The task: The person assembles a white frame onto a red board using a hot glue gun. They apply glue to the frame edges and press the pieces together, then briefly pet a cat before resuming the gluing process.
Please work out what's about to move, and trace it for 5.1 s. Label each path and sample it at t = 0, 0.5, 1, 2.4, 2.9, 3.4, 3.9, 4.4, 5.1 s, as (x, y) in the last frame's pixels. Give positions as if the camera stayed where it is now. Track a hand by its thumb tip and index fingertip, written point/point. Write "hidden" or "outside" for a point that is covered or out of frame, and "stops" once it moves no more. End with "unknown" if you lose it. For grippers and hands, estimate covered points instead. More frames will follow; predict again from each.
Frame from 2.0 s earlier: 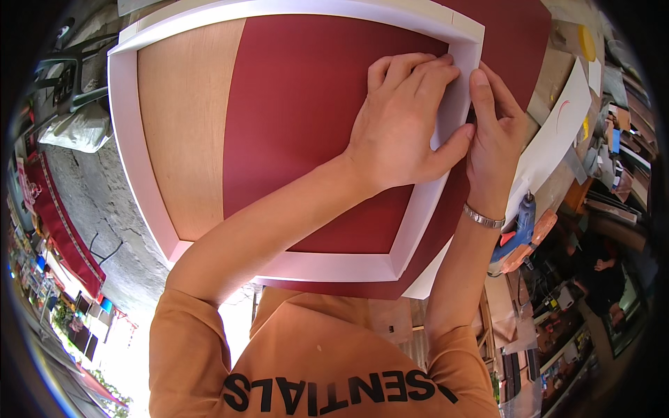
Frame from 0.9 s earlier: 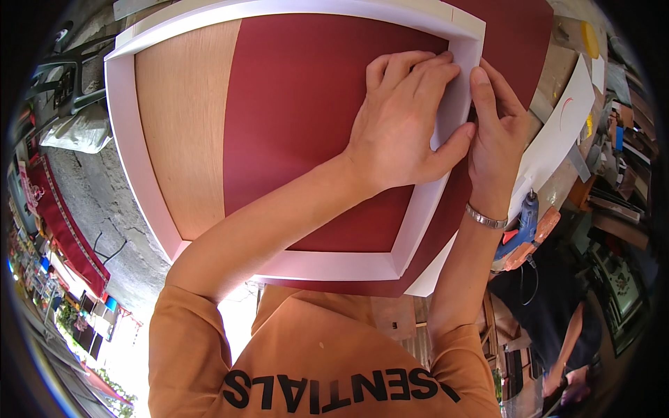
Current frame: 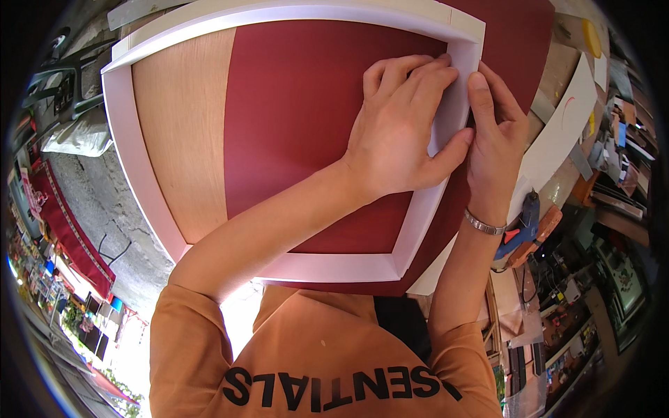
left hand: (454, 133)/(455, 72) (450, 133)/(454, 72) (424, 156)/(429, 105) (428, 209)/(470, 146) (426, 207)/(469, 144) unknown
right hand: (474, 75)/(467, 58) (475, 76)/(467, 58) (421, 246)/(421, 226) (400, 265)/(407, 241) (400, 267)/(406, 245) (398, 265)/(404, 248) (397, 265)/(403, 248) (445, 260)/(448, 246) (510, 230)/(519, 232)

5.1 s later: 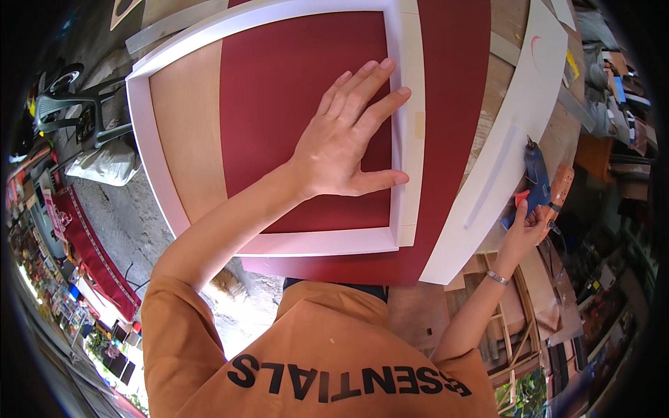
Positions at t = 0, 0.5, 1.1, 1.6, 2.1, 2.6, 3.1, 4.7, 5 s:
blue hot glue gun: (537, 180) (559, 207) (576, 229) (528, 93) (490, 64) (485, 57) (486, 53) (480, 55) (491, 91)
left hand: (407, 179)/(406, 92) (401, 180)/(389, 82) (400, 121)/(364, 35) (406, 81)/outside (394, 196)/(394, 109) (404, 188)/(399, 102) unknown
right hand: (524, 201)/(535, 204) (542, 228)/(551, 230) (548, 245)/(555, 231) (508, 120)/(488, 112) (465, 80)/(449, 85) (463, 73)/(449, 82) (467, 70)/(451, 80) (465, 70)/(451, 82) (470, 106)/(456, 114)

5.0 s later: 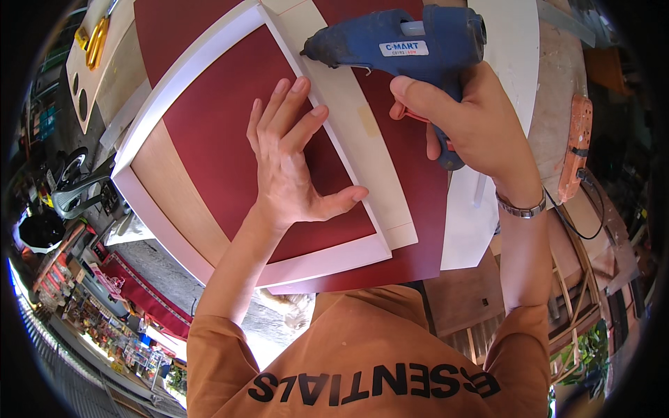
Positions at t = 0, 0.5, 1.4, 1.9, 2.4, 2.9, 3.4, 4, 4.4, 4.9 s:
blue hot glue gun: (410, 50) (414, 57) (417, 72) (431, 109) (433, 116) (424, 98) (431, 118) (436, 137) (446, 187) (442, 171)
left hand: (368, 188)/(322, 105) (369, 186)/(322, 104) (369, 186)/(319, 103) (368, 187)/(320, 107) (365, 184)/(318, 104) (362, 184)/(315, 106) (363, 181)/(315, 114) (364, 181)/(319, 120) (362, 185)/(322, 112) (365, 185)/(319, 104)
right hand: (396, 81)/(397, 92) (402, 92)/(403, 101) (408, 109)/(409, 122) (419, 143)/(420, 148) (425, 157)/(424, 163) (413, 137)/(417, 152) (422, 157)/(426, 170) (425, 176)/(430, 185) (440, 218)/(436, 201) (435, 205)/(434, 201)

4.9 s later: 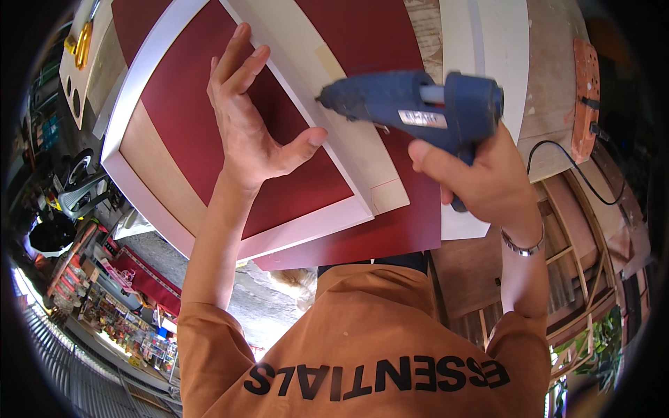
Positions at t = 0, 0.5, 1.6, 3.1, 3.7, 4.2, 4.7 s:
blue hot glue gun: (420, 107) (421, 108) (436, 159) (440, 170) (442, 176) stops
left hand: (335, 134)/(267, 48) (329, 135)/(266, 51) (333, 130)/(266, 46) (346, 154)/(276, 58) unknown
right hand: (414, 146)/(416, 146) (416, 151)/(417, 151) (431, 195)/(432, 186) (434, 206)/(435, 190) (438, 210)/(440, 200) (435, 214)/(442, 202) (434, 214)/(440, 195)

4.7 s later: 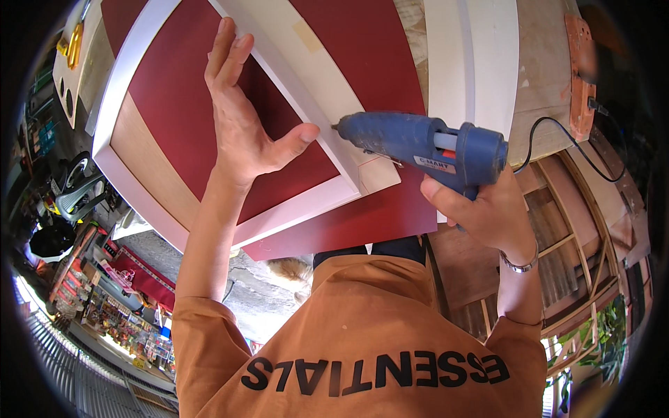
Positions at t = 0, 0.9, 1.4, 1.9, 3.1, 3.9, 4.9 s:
blue hot glue gun: (432, 148) (444, 183) (446, 189) (429, 111) (583, 74) (579, 89) (587, 160)
left hand: (327, 128)/(247, 35) (329, 128)/(254, 31) (329, 127)/(250, 29) (331, 127)/(251, 31) (209, 80)/(193, 48) (211, 84)/(197, 53) (205, 87)/(185, 59)
right hand: (425, 188)/(432, 170) (440, 219)/(449, 202) (444, 226)/(450, 208) (424, 151)/(424, 130) (576, 94)/(562, 82) (565, 103)/(561, 92) (579, 184)/(580, 171)

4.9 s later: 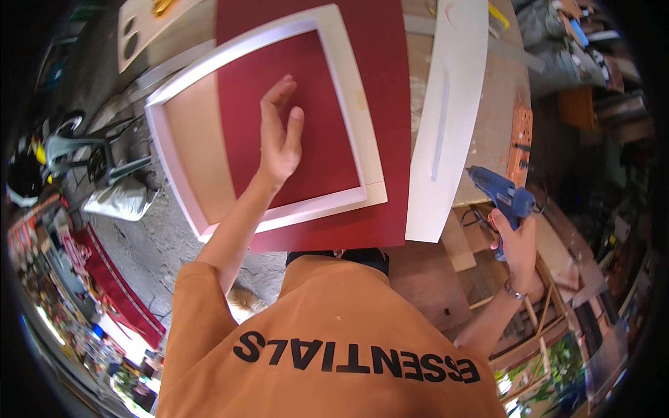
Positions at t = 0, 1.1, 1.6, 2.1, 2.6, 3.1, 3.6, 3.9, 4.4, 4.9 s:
blue hot glue gun: (504, 194) (473, 217) (475, 241) (432, 223) (420, 224) (415, 225) (415, 224) (414, 223) stops
left hand: (299, 109)/(289, 85) (231, 281)/(225, 269) (285, 261)/(280, 249) (318, 220)/(305, 182) (346, 212)/(360, 182) (345, 205)/(357, 182) (345, 205)/(357, 185) stops
right hand: (497, 206)/(500, 203) (465, 250)/(461, 228) (472, 256)/(457, 250) (432, 240)/(416, 231) (417, 236)/(406, 225) (413, 236)/(403, 227) (413, 236)/(403, 226) (412, 235)/(402, 228) (409, 230)/(399, 229) (411, 229)/(401, 229)

